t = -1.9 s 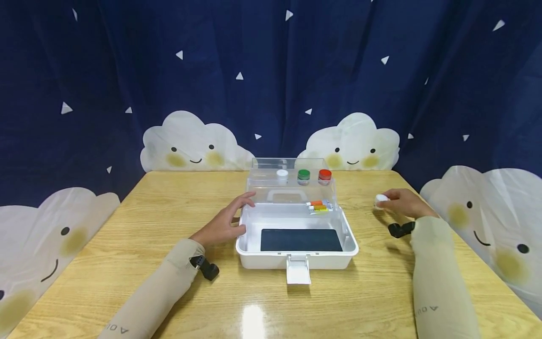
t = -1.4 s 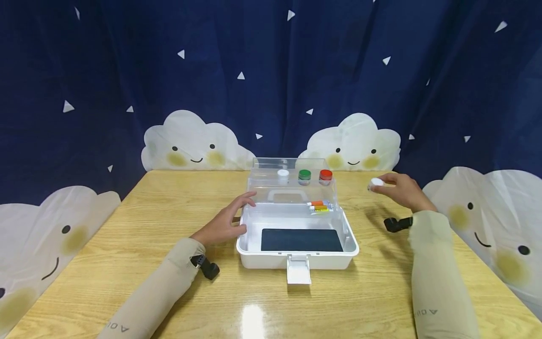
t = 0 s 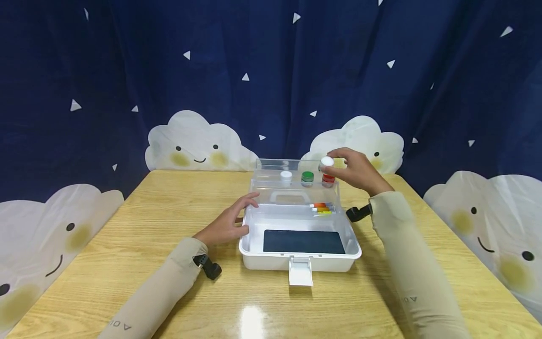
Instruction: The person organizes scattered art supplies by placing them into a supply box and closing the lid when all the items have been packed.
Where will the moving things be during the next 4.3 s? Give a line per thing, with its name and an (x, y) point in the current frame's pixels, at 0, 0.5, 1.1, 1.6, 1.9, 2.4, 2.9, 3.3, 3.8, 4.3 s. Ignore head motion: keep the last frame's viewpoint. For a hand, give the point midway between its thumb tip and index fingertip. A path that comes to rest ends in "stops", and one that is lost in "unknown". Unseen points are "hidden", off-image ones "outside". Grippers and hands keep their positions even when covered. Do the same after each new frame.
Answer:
small paint jar with white cap: (326, 165) (296, 160) (277, 165) (270, 170) (267, 172) (266, 174) stops
right hand: (326, 164) (297, 160) (277, 167) (270, 170) (267, 173) stops

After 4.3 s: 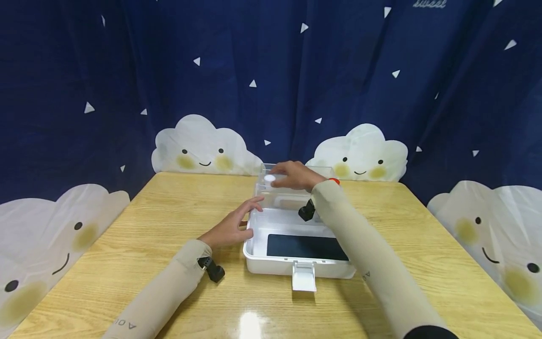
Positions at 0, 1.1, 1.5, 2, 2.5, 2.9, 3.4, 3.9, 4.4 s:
left hand: (260, 221) (260, 221) (261, 220) (261, 220) (262, 220) (261, 220) (262, 217) (255, 202) (253, 193)
right hand: (273, 179) (331, 174) (345, 178) (351, 184) (351, 192) (351, 197) stops

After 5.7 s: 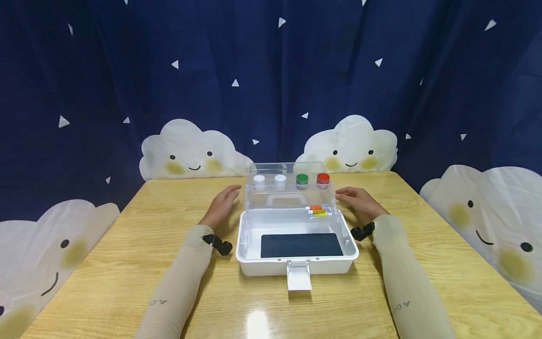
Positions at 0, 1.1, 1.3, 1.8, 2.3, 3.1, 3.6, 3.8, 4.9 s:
left hand: (241, 188) (245, 192) (245, 193) (245, 192) (245, 191) (245, 190) (250, 193) (249, 191) (240, 172)
right hand: (338, 194) (333, 192) (333, 192) (334, 191) (335, 190) (335, 190) (334, 193) (334, 191) (345, 170)

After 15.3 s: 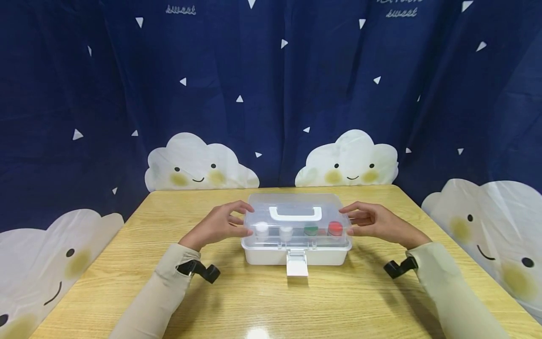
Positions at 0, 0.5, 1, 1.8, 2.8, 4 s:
left hand: (254, 223) (255, 224) (255, 225) (290, 237) (297, 251) (297, 238)
right hand: (347, 220) (347, 222) (347, 222) (326, 234) (305, 251) (303, 239)

